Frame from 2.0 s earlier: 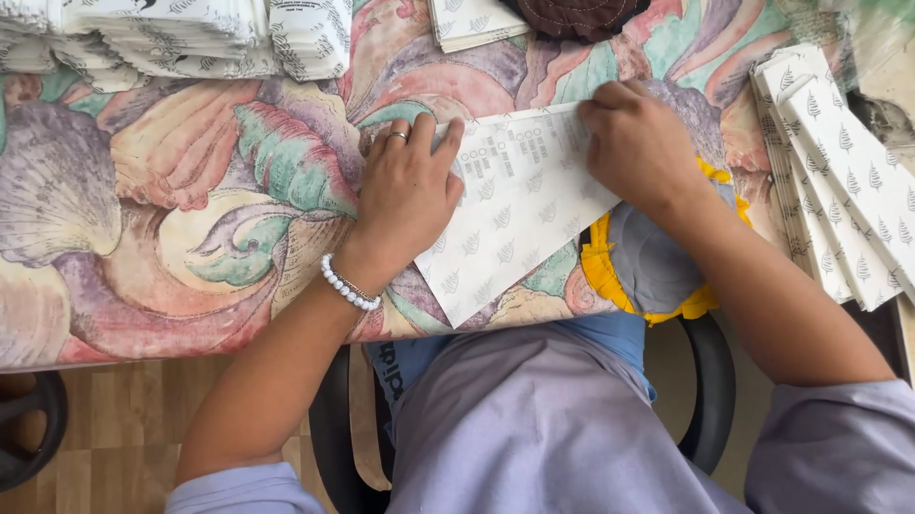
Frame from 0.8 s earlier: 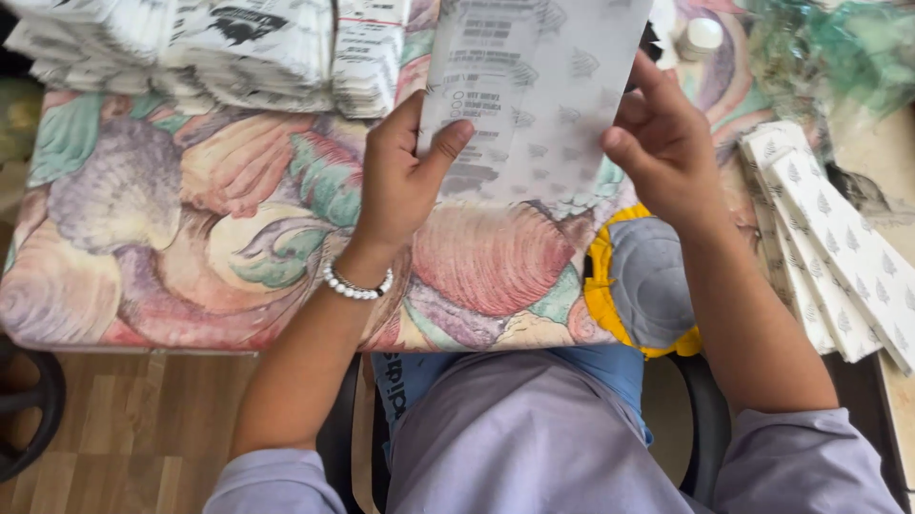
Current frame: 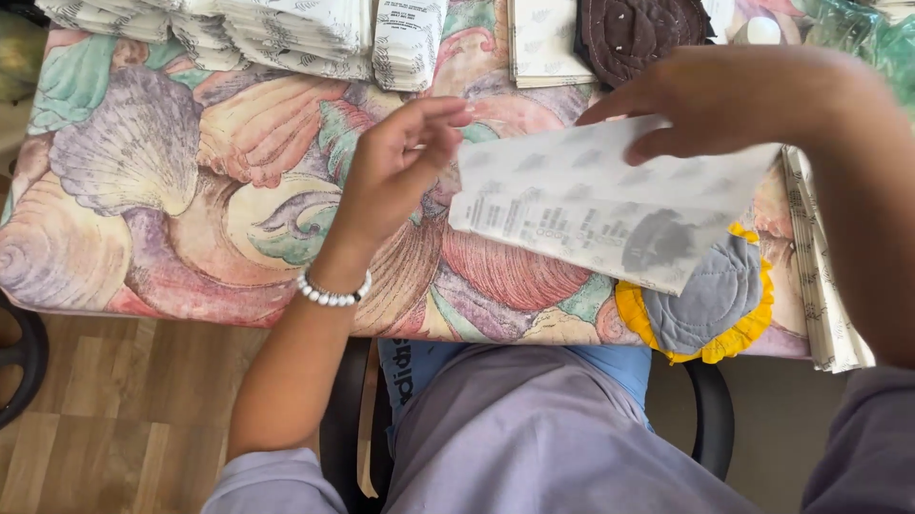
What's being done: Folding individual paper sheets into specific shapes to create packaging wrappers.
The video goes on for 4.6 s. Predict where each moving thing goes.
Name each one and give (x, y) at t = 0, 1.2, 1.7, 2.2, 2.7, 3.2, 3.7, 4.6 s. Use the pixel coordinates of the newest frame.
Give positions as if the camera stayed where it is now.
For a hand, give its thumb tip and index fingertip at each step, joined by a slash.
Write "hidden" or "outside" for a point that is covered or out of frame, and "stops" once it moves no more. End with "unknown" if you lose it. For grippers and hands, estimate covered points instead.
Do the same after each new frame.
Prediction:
white leaf-printed paper sheet: (608, 197) (552, 173) (580, 202) (572, 208) (562, 207) stops
left hand: (458, 141)/(467, 107) (428, 171)/(441, 159) (453, 248)/(463, 240) (459, 252)/(460, 248) (460, 251)/(460, 248) (465, 251)/(472, 251) (468, 251)/(480, 249) (475, 242)/(484, 239)
right hand: (639, 156)/(579, 128) (507, 253)/(504, 241) (504, 275)/(493, 258) (495, 247)/(489, 246) (503, 245)/(497, 250) (519, 239)/(510, 248) (558, 239)/(551, 248) (594, 241)/(571, 238)

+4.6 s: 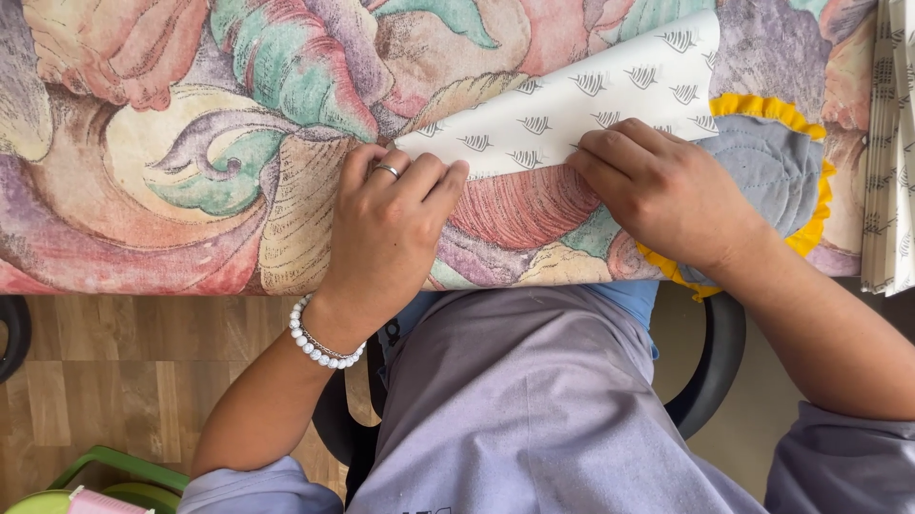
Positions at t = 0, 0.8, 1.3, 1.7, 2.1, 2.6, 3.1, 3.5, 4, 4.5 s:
left hand: (448, 173)/(460, 168) (413, 187)/(450, 174) (433, 189)/(445, 182) (426, 185)/(466, 135) (422, 180)/(463, 150) (429, 183)/(464, 163) (425, 175)/(458, 164) (442, 175)/(464, 153) (449, 173)/(473, 149) (432, 175)/(487, 154)
right hand: (607, 158)/(576, 155) (629, 154)/(591, 155) (627, 151)/(602, 150) (610, 155)/(591, 154) (556, 161)/(550, 159) (546, 155)/(547, 163) (615, 151)/(596, 148) (630, 157)/(625, 144) (522, 132)/(492, 97) (698, 22)/(665, 17)

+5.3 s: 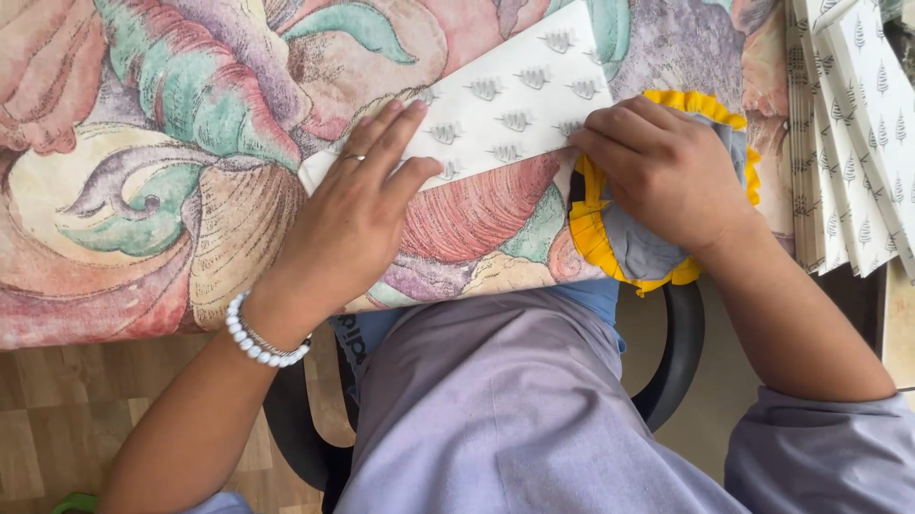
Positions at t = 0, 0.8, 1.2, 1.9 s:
white leaf-printed paper sheet: (479, 114) (455, 100) (456, 105) (463, 105)
left hand: (403, 190)/(432, 172) (377, 180)/(413, 141) (383, 185)/(412, 131) (395, 157)/(399, 120)
right hand: (611, 136)/(576, 131) (561, 123)/(561, 118) (511, 93)/(436, 60) outside

